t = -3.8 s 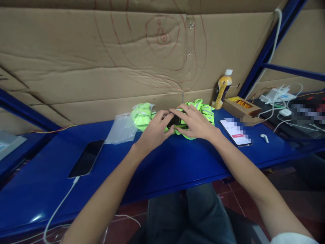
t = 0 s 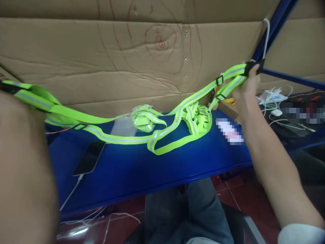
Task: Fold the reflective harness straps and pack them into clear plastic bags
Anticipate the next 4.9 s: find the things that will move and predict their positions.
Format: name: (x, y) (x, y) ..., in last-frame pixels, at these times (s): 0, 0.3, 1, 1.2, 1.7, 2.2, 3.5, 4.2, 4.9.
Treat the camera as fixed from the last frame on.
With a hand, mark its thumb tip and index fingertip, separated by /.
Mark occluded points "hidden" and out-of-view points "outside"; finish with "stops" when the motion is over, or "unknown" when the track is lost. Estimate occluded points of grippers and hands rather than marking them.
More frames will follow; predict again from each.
neon green reflective harness: (157, 134) (157, 132) (166, 131) (166, 131) (165, 130) (164, 130) (170, 114) (166, 117) (163, 130)
right hand: (258, 62)/(247, 61) (220, 52)/(211, 54) (171, 122)/(164, 115) (171, 121)/(165, 115) (167, 127)/(162, 118) (175, 121)/(169, 122) (169, 108)/(171, 97) (170, 95)/(167, 87) (178, 119)/(165, 112)

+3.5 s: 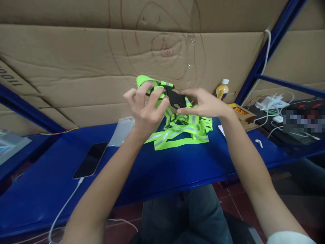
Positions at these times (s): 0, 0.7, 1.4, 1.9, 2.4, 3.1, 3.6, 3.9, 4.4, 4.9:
neon green reflective harness: (174, 119) (170, 122) (166, 134) (167, 135) (161, 133) (169, 134) (165, 134) (162, 135) (169, 136) (169, 135)
left hand: (166, 99)/(167, 105) (159, 103)/(162, 102) (166, 131)/(165, 121) (169, 131)/(168, 128) (162, 126)/(157, 122) (174, 138)/(172, 133) (168, 132)/(163, 124) (164, 130)/(158, 123) (173, 135)/(170, 124) (169, 134)/(167, 125)
right hand: (174, 113)/(175, 102) (174, 100)/(171, 93) (181, 124)/(168, 116) (175, 129)/(171, 128) (170, 132)/(161, 126) (172, 137)/(173, 137) (177, 124)/(165, 123) (169, 136)/(160, 116) (179, 125)/(169, 124) (170, 138)/(167, 124)

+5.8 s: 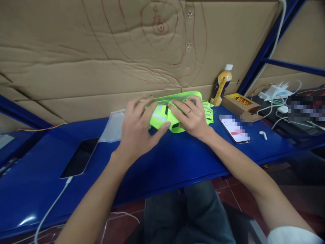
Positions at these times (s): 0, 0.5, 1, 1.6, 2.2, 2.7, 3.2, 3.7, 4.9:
neon green reflective harness: (168, 117) (167, 126) (165, 126) (172, 128) (171, 124) (161, 121) (163, 128) (167, 108) (166, 125)
left hand: (167, 125)/(161, 106) (160, 127)/(167, 125) (167, 125)/(163, 126) (169, 129)/(168, 121) (178, 123)/(174, 116) (170, 120)/(163, 114) (175, 137)/(168, 109) (147, 104)/(156, 101) (153, 113)/(163, 107)
right hand: (177, 112)/(166, 109) (171, 127)/(165, 120) (176, 116)/(161, 112) (172, 129)/(179, 126) (182, 105)/(176, 106) (169, 107)/(162, 104) (166, 129)/(159, 118) (173, 111)/(172, 102) (161, 141)/(157, 113)

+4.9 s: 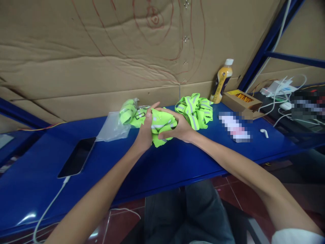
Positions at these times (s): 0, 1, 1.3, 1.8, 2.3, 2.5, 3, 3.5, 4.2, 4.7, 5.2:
neon green reflective harness: (162, 124) (164, 125) (159, 122) (169, 128) (169, 124) (171, 126) (172, 125) (172, 125) (178, 118) (180, 120) (180, 129)
empty clear plastic bag: (112, 127) (112, 127) (112, 127) (112, 127) (112, 127) (112, 127) (113, 129) (113, 128) (144, 126) (150, 135) (154, 136)
left hand: (149, 111)/(160, 105) (171, 138)/(162, 117) (168, 131)/(160, 121) (179, 136)/(169, 121) (175, 136)/(160, 105) (177, 138)/(164, 106) (119, 113)/(106, 114) (115, 116)/(111, 119) (137, 111)/(139, 111) (169, 142)/(161, 117) (176, 152)/(172, 118)
right hand: (156, 141)/(153, 112) (156, 118)/(160, 115) (154, 119)/(158, 114) (164, 116)/(163, 112) (161, 123)/(164, 118) (163, 121)/(167, 118) (165, 119)/(171, 117) (164, 120)/(171, 118) (170, 115)/(175, 108) (170, 118)/(175, 114) (179, 133)/(177, 126)

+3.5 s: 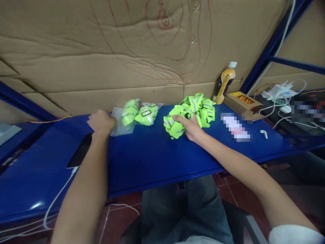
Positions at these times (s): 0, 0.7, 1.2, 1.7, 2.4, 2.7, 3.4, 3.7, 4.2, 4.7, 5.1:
neon green reflective harness: (176, 122) (182, 116) (184, 118) (185, 125) (187, 124) (185, 116) (187, 108) (180, 113) (180, 115) (178, 113) (172, 114)
empty clear plastic bag: (118, 123) (149, 122) (154, 131) (158, 133) (159, 129) (155, 123) (159, 122) (152, 123) (154, 124) (151, 128) (149, 129)
left hand: (121, 113)/(116, 115) (143, 107)/(145, 108) (172, 139)/(165, 114) (179, 149)/(175, 116) (179, 141)/(173, 106) (174, 130)/(166, 104) (175, 128)/(165, 104) (173, 126)/(160, 104) (175, 126)/(162, 105) (180, 125)/(165, 100) (178, 126)/(157, 95)
right hand: (169, 117)/(175, 115) (175, 113)/(180, 106) (175, 115)/(179, 111) (184, 129)/(182, 123) (186, 127)/(181, 117) (179, 118)/(180, 111) (192, 92)/(192, 97) (180, 101)/(183, 103) (179, 102)/(184, 104) (180, 102)/(181, 104) (176, 108)/(176, 114)

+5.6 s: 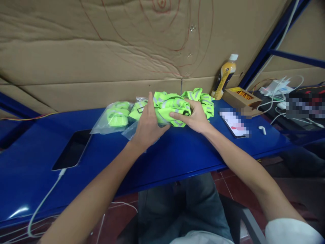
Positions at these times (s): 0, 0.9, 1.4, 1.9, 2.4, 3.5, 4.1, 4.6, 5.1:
neon green reflective harness: (171, 109) (169, 116) (169, 116) (173, 121) (170, 122) (179, 92) (152, 105) (168, 112) (175, 107)
empty clear plastic bag: (146, 125) (145, 125) (140, 128) (142, 127) (137, 129) (109, 131) stops
left hand: (173, 121)/(151, 90) (168, 129)/(160, 112) (163, 126)/(166, 117) (179, 130)/(168, 103) (172, 129)/(180, 113) (162, 114)/(148, 91) (166, 106)/(162, 98) (177, 126)/(167, 111) (172, 118)/(165, 114)
right hand: (166, 116)/(172, 110) (167, 121)/(171, 118) (163, 121)/(168, 118) (162, 125)/(176, 129) (161, 131)/(169, 127) (176, 99)/(181, 95) (179, 99)/(186, 83) (169, 112)/(170, 107) (185, 94)/(185, 96)

